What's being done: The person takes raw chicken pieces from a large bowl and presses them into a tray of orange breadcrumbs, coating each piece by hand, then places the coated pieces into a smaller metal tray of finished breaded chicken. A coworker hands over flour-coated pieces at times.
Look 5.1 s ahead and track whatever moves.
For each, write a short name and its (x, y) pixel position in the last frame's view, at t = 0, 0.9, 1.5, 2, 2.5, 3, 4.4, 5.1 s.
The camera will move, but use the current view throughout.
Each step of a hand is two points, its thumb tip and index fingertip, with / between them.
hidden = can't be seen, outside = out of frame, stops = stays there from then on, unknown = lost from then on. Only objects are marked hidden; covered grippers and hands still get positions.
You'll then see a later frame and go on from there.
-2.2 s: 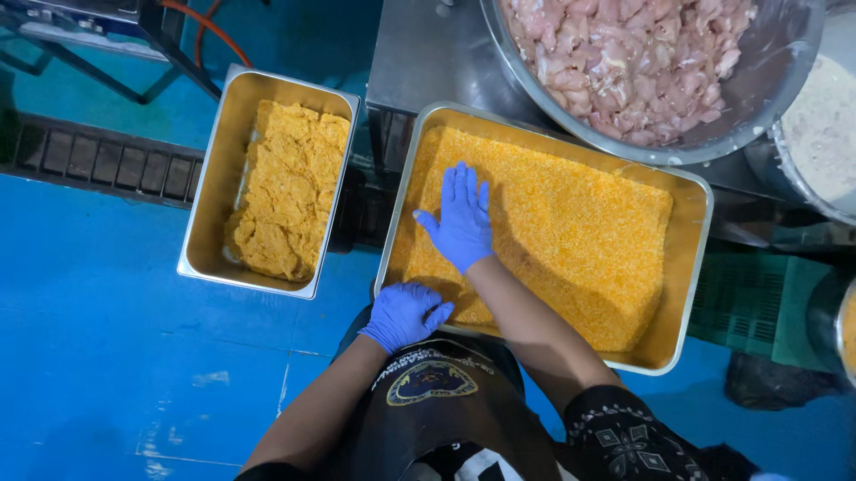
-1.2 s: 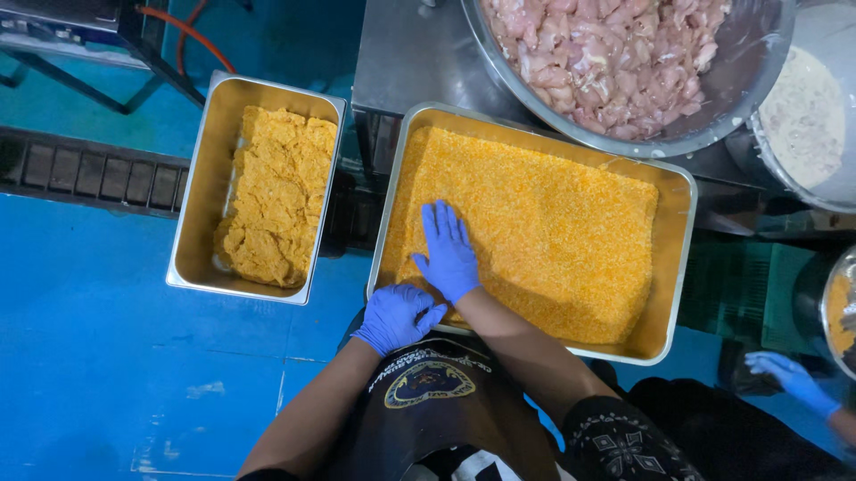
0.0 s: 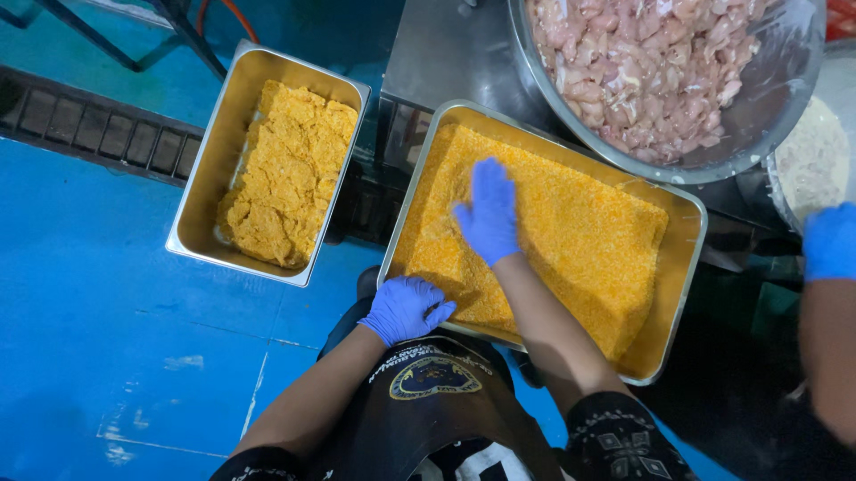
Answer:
breaded chicken piece: (464, 194) (460, 198) (458, 206) (456, 193) (237, 153) (148, 142) hidden hidden
left hand: (452, 307)/(429, 312) (453, 304)/(430, 307) (426, 308)/(409, 308) (386, 305)/(374, 306) (343, 308)/(338, 303) (333, 290)/(333, 286) (480, 311)/(479, 303) (474, 301)/(470, 296)
right hand: (459, 205)/(480, 168) (475, 191)/(486, 174) (446, 180)/(466, 165) (472, 184)/(484, 170) (251, 142)/(256, 118) (138, 117)/(148, 102) (550, 259)/(590, 220) (532, 262)/(552, 229)

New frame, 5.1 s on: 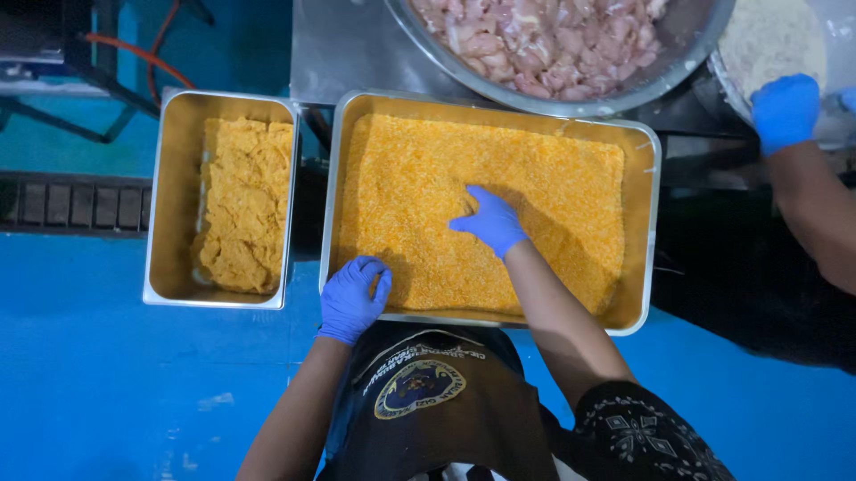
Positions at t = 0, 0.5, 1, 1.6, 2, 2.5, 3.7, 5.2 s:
breaded chicken strip: hidden (444, 186) (404, 169) (390, 200) (394, 200) (394, 200) hidden (395, 173)
left hand: (387, 276)/(383, 271) (378, 274)/(371, 271) (375, 270)/(368, 269) (381, 263)/(373, 261) (375, 256)/(367, 254) (377, 255)/(370, 263) stops
right hand: (451, 224)/(468, 187) (454, 190)/(458, 174) (414, 174)/(410, 154) (397, 254)/(401, 200) (402, 291)/(381, 258) (423, 286)/(427, 265) (367, 224)/(372, 173) (397, 171)/(380, 140)

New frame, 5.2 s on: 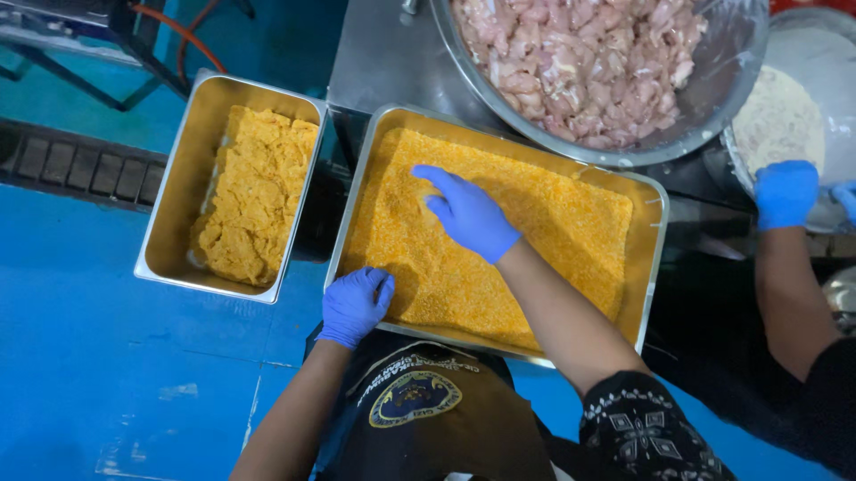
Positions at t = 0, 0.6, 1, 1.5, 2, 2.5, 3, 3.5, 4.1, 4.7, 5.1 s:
breaded chicken strip: (425, 203) (440, 199) (440, 199) (440, 199) (440, 199) (434, 200) hidden hidden hidden hidden (427, 182)
left hand: (391, 281)/(383, 285) (394, 279)/(387, 279) (383, 283)/(378, 275) (407, 279)/(403, 283) (400, 274)/(394, 272) (402, 268)/(394, 271) (403, 264)/(395, 268) (407, 264)/(398, 267) (409, 263)/(401, 267) (402, 263)/(393, 266) (382, 265)/(375, 268)
right hand: (429, 202)/(418, 170) (432, 236)/(439, 221) (411, 317)/(404, 303) (412, 320)/(404, 306) (442, 243)/(435, 233) (454, 187)/(442, 182) (437, 206)/(461, 159) (404, 223)/(426, 165) (415, 204)/(422, 165) (454, 182)/(466, 156) (441, 173)/(450, 154)

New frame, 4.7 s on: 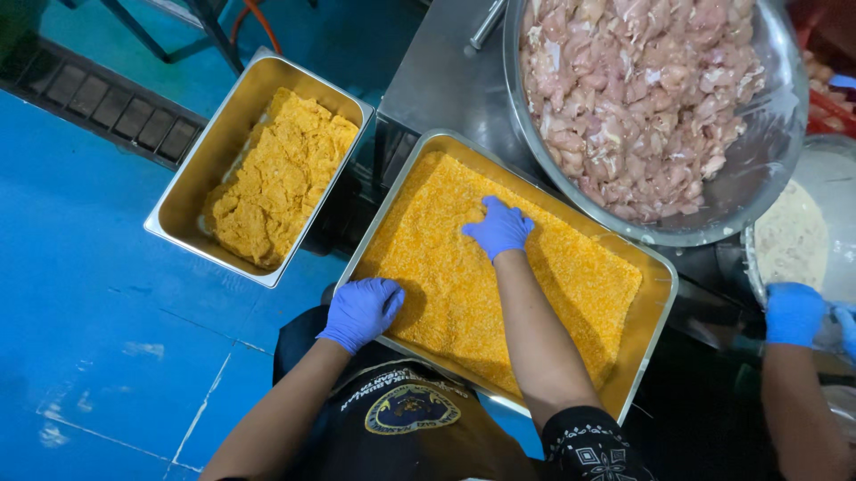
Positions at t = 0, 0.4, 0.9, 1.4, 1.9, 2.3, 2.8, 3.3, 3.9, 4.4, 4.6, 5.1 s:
breaded chicken strip: hidden (440, 222) (351, 151) (125, 114) hidden hidden hidden hidden hidden hidden hidden hidden
left hand: (402, 296)/(392, 296) (383, 294)/(375, 295) (315, 280)/(317, 281) (283, 263)/(291, 264) (301, 263)/(314, 257) (284, 280)/(285, 284) (310, 300)/(310, 298) (352, 305)/(372, 268) (392, 296)/(392, 249) (392, 271)/(404, 243) (392, 276)/(403, 245) (395, 315)/(407, 284)
right hand: (467, 228)/(484, 207) (457, 219)/(470, 203) (362, 156)/(374, 143) (131, 119)/(141, 107) (115, 106)/(123, 88) (330, 242)/(353, 212) (343, 280)/(366, 260) (413, 286)/(447, 264) (439, 266)/(424, 270) (464, 279)/(477, 279) (513, 312)/(549, 313) (530, 296)/(533, 304)

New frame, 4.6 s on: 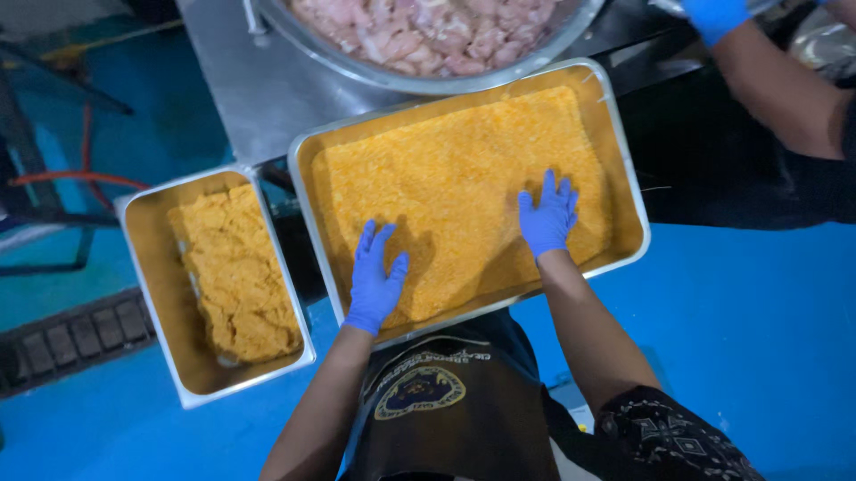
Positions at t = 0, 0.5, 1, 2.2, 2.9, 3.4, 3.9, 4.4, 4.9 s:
small breaded chicken piece: hidden hidden hidden hidden (475, 176) (414, 208) hidden hidden hidden
left hand: (405, 257)/(389, 227) (435, 283)/(421, 253) (444, 280)/(434, 255) (444, 274)/(435, 257) (429, 287)/(421, 275) (424, 286)/(416, 274) (424, 287)/(417, 276) stops
right hand: (520, 194)/(548, 168) (522, 169)/(530, 171) (535, 154)/(533, 151) (544, 116)/(544, 98) (484, 171)/(479, 153) (466, 229)/(462, 197) (423, 222)/(411, 187) (398, 260)/(384, 202) (409, 205)/(398, 181)

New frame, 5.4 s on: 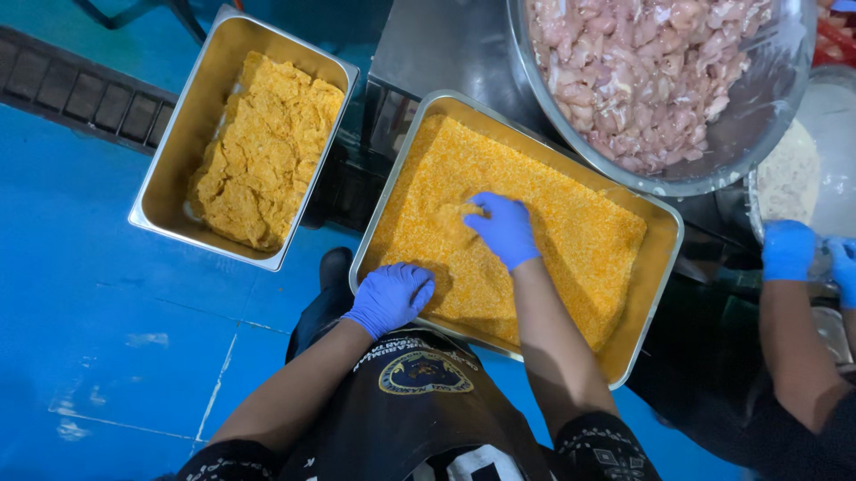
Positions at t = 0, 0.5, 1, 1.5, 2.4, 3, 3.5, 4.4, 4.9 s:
small breaded chicken piece: (457, 218) (465, 213) (467, 220) (468, 226) (426, 173) hidden hidden hidden hidden
left hand: (431, 287)/(425, 279) (429, 287)/(423, 281) (431, 291)/(422, 287) (432, 292)/(423, 286) (407, 287)/(404, 288) (394, 287)/(390, 286) (422, 290)/(425, 274) (490, 254)/(472, 218) (493, 256)/(495, 234)
right hand: (468, 220)/(473, 203) (469, 233)/(482, 204) (420, 249)/(450, 196) (461, 209)/(474, 190) (431, 168)/(440, 149) (332, 98)/(342, 81) (587, 240)/(599, 245) (534, 222)/(503, 222) (565, 276)/(570, 266)

